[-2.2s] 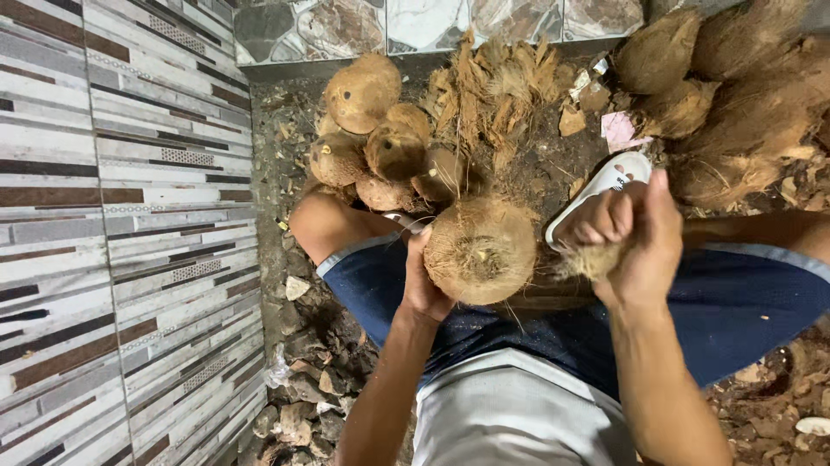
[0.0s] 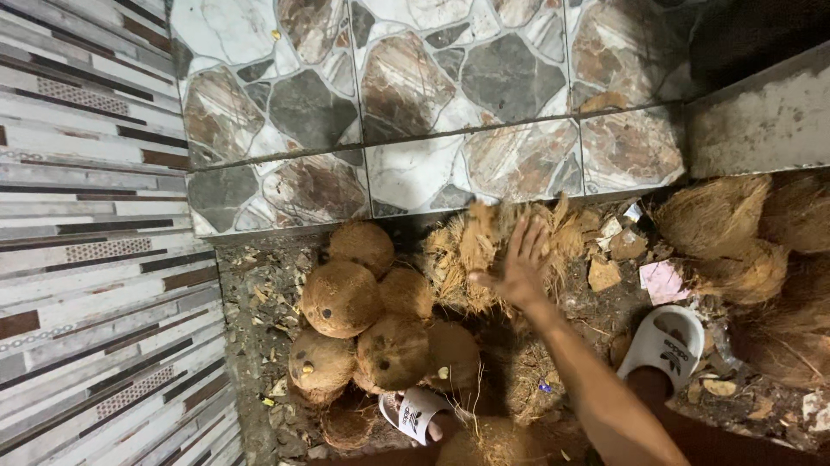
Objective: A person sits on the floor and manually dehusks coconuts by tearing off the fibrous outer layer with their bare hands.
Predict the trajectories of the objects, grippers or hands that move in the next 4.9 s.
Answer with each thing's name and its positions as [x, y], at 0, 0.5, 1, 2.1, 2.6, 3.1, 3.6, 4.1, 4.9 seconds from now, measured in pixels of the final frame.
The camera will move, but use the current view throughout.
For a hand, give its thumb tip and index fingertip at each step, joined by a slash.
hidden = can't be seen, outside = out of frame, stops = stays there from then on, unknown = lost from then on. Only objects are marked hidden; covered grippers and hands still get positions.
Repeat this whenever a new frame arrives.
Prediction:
dehusked coconut with yellow sprout: hidden [514, 435] [511, 460] outside outside outside outside outside outside
right hand: [470, 279]/[523, 223] [468, 309]/[506, 247] [560, 311]/[597, 284] outside outside outside outside outside outside

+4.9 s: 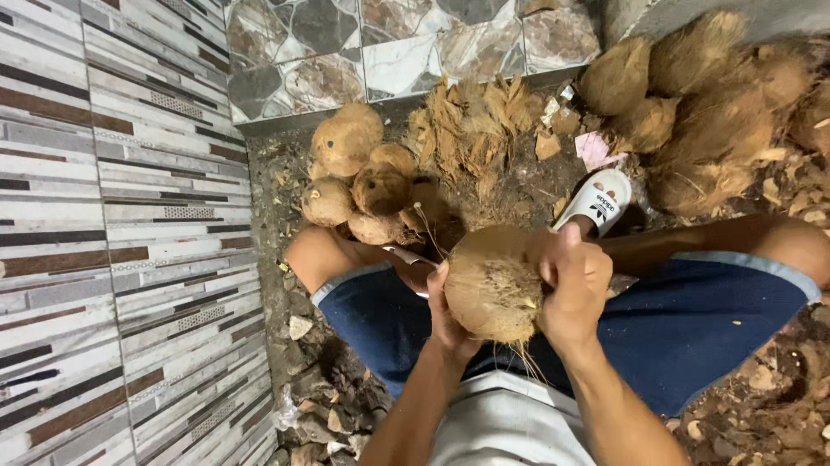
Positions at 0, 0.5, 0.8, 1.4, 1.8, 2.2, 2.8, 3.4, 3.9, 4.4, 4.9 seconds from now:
dehusked coconut with yellow sprout: [497, 283] [489, 280] [486, 275] [473, 267] [481, 271] [476, 267] [480, 272] [478, 272] [484, 277] [476, 271] [487, 286]
left hand: [442, 267]/[483, 253] [436, 269]/[472, 254] [434, 263]/[468, 246] [420, 259]/[459, 240] [421, 259]/[464, 250] [424, 248]/[465, 240] [435, 261]/[466, 253] [431, 251]/[466, 242] [442, 260]/[475, 252] [421, 252]/[459, 245] [449, 266]/[482, 256]
right hand: [581, 238]/[559, 297] [605, 231]/[587, 291] [620, 246]/[576, 261] [509, 279]/[509, 266] [553, 250]/[533, 255] [520, 293]/[516, 244] [529, 253]/[515, 263] [495, 298]/[490, 253] [547, 239]/[527, 255] [532, 283]/[524, 241] [546, 223]/[525, 279]

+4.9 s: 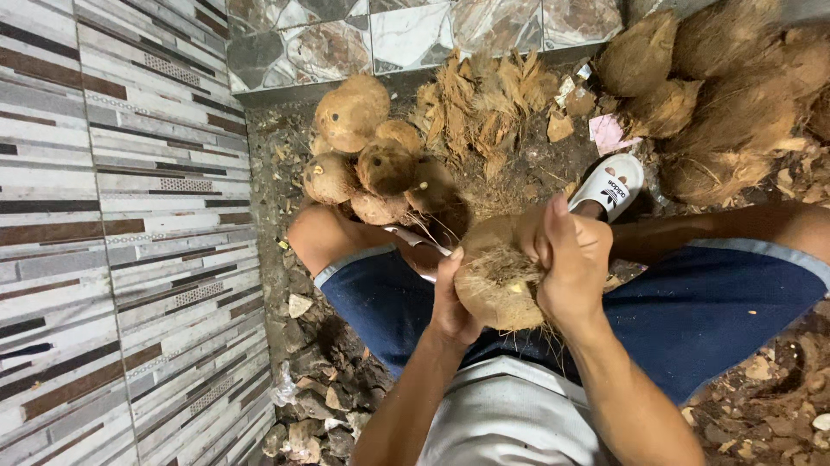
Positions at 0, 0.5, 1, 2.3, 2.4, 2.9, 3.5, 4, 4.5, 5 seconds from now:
long tuft of coconut husk fiber: hidden hidden hidden [553, 271] [557, 266] [553, 268] [560, 265] [555, 273] [577, 258] [625, 245]
left hand: [462, 251]/[495, 242] [469, 248]/[499, 238] [466, 251]/[500, 240] [471, 250]/[505, 244] [467, 256]/[506, 242] [463, 249]/[499, 241] [462, 249]/[499, 242] [461, 239]/[499, 235] [454, 247]/[492, 237] [447, 243]/[493, 237]
right hand: [576, 209]/[548, 268] [604, 208]/[574, 263] [563, 261]/[542, 296] [619, 204]/[613, 272] [634, 197]/[625, 266] [609, 255]/[561, 256] [644, 188]/[631, 264] [595, 292]/[561, 291] [688, 202]/[621, 249] [634, 214]/[608, 232]

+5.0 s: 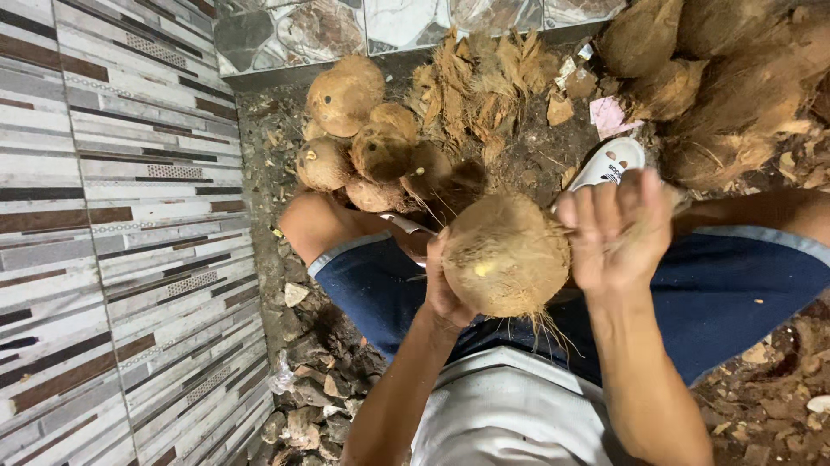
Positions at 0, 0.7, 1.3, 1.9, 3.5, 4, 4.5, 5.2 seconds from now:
dehusked coconut with yellow sprout: [506, 256] [497, 260] [485, 255] [436, 229] hidden hidden [439, 208] [499, 200]
long tuft of coconut husk fiber: [629, 230] [637, 211] [596, 157] [565, 148] [480, 21] hidden hidden hidden
left hand: [443, 229]/[490, 223] [434, 251]/[483, 237] [465, 324]/[437, 249] [377, 197]/[420, 195] unknown
right hand: [639, 198]/[612, 216] [679, 183]/[644, 208] [625, 130]/[619, 148] [549, 147]/[549, 155] [472, 31]/[484, 20] [450, 128]/[484, 95] [467, 77]/[505, 64] [556, 187]/[527, 181]

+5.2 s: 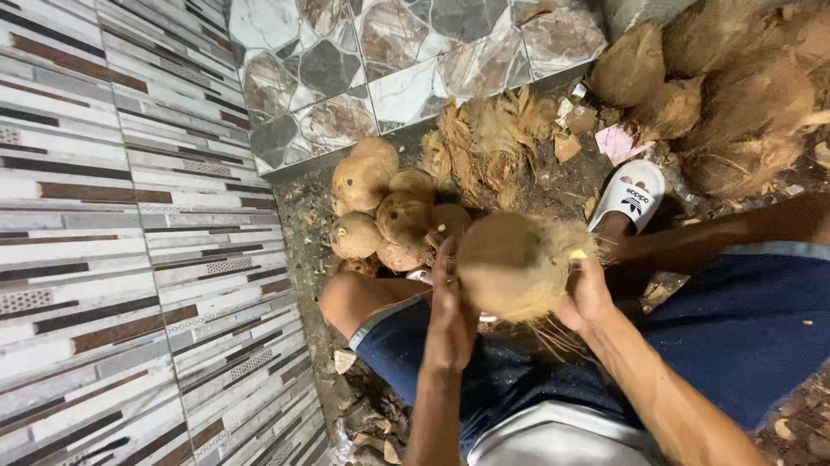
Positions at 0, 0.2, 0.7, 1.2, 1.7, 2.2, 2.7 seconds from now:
dehusked coconut with yellow sprout: [512, 267] [509, 269] [543, 323] [546, 320] [541, 316] [536, 310] [525, 305]
left hand: [445, 302]/[447, 244] [493, 274]/[466, 252] [501, 311]/[509, 288] [507, 302]/[521, 285] [501, 299]/[515, 281] [493, 301]/[503, 282] [472, 304]/[497, 288]
right hand: [567, 244]/[539, 239] [576, 270]/[549, 241] [608, 270]/[548, 315] [618, 228]/[622, 297] [628, 234]/[605, 304] [607, 291]/[556, 286] [639, 223]/[643, 289]

